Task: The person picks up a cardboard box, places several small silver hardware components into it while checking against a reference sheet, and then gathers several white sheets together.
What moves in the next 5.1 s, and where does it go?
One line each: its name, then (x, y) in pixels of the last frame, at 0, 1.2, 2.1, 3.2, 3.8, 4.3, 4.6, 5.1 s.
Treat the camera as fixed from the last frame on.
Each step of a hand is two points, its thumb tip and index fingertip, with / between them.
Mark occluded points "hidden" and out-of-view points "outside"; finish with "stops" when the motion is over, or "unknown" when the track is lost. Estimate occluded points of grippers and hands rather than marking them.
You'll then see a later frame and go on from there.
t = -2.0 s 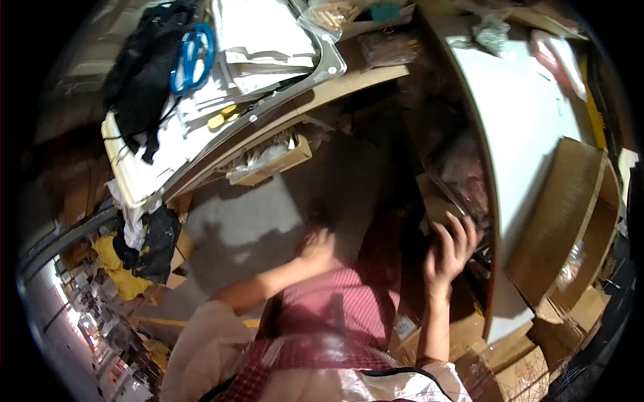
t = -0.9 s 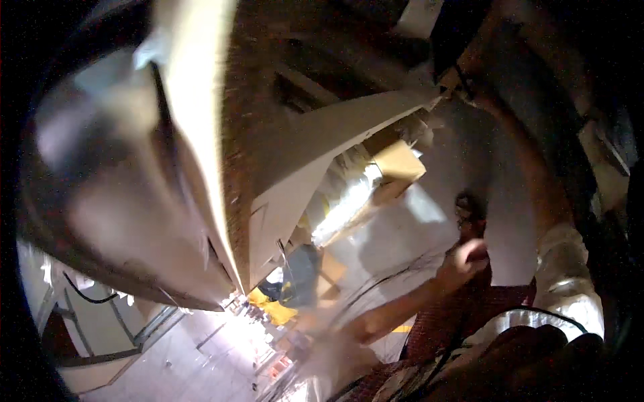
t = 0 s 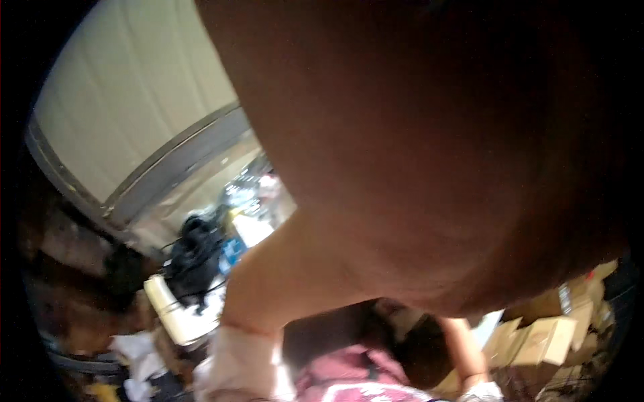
open cardboard box of bagged hardware: (466, 252) (466, 252) (472, 249) (472, 275) (478, 268) (471, 258) (464, 262) (447, 246)
stack of white printed sheets: hidden (515, 225) (515, 225) (515, 225) (515, 225) (515, 225) (499, 230) (506, 244)
left hand: (382, 266)/(382, 188) (336, 163)/(337, 94) (294, 171)/(292, 120) (414, 197)/(410, 190) (435, 221)/(436, 225) (440, 221)/(441, 231) (437, 263)/(436, 267) (412, 230)/(410, 233)
right hand: (414, 280)/(408, 267) (394, 195)/(391, 177) (471, 218)/(481, 203) (502, 306)/(500, 304) (501, 302)/(499, 300) (510, 263)/(509, 264) (511, 251)/(519, 251) (501, 278)/(510, 281)

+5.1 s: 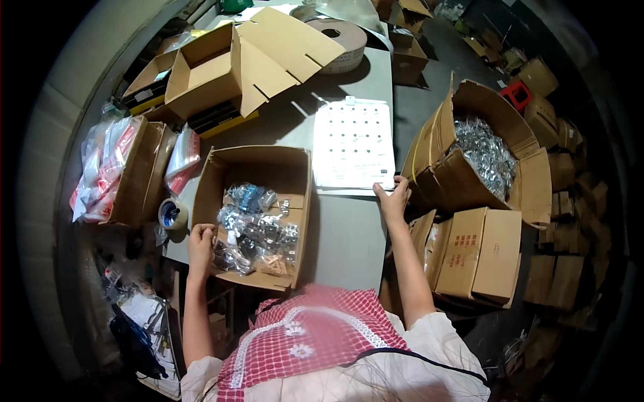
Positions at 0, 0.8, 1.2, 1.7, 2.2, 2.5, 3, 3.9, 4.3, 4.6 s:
stack of white printed sheets: (354, 146) (357, 158) stops
left hand: (211, 228)/(215, 228) (214, 232)/(216, 233) (214, 230)/(218, 231) (285, 197)/(282, 191) (334, 142)/(328, 145) (331, 138)/(325, 143) (333, 143)/(325, 148) (328, 158)/(328, 151) (335, 149)/(328, 147) (331, 142)/(326, 145)
right hand: (375, 186)/(395, 179) (382, 205)/(397, 194) (388, 193)/(398, 186) (397, 157)/(392, 161) (391, 171)/(397, 161) (391, 196)/(398, 187) (360, 199)/(374, 179) (347, 156)/(343, 151) (387, 151)/(385, 144) (397, 199)/(401, 187)

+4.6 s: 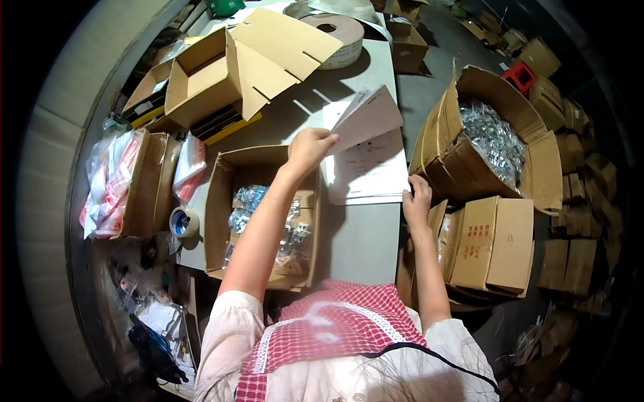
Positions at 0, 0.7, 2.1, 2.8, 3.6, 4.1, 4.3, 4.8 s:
left hand: (335, 138)/(330, 141) (318, 124)/(320, 137) (354, 183)/(352, 181) (356, 171)/(344, 175) (316, 129)/(312, 141) (314, 131)/(311, 142) (350, 165)/(345, 164) (363, 179)/(360, 180)
right hand: (406, 190)/(409, 178) (417, 163)/(406, 167) (402, 184)/(398, 177) (402, 179)/(397, 176) (399, 173)/(403, 167) (402, 174)/(404, 168) (408, 178)/(404, 175) (400, 159)/(393, 156)

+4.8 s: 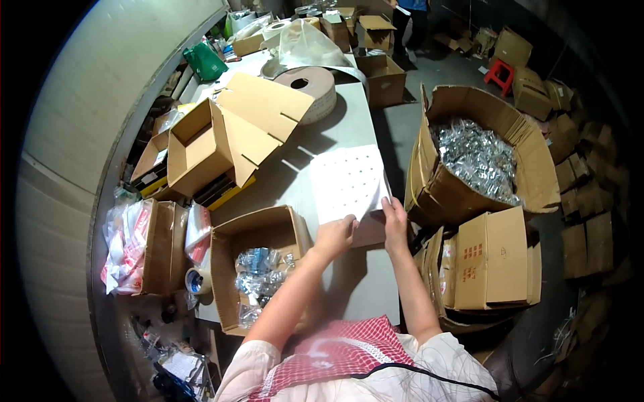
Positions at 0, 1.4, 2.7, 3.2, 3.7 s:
left hand: (354, 224)/(352, 225) (254, 180)/(258, 185) (261, 173)/(264, 181) (278, 240)/(290, 239) (229, 281)/(224, 292)
right hand: (385, 199)/(380, 196) (393, 198)/(401, 183) (372, 234)/(378, 216) (347, 286)/(347, 282) (314, 310)/(320, 301)

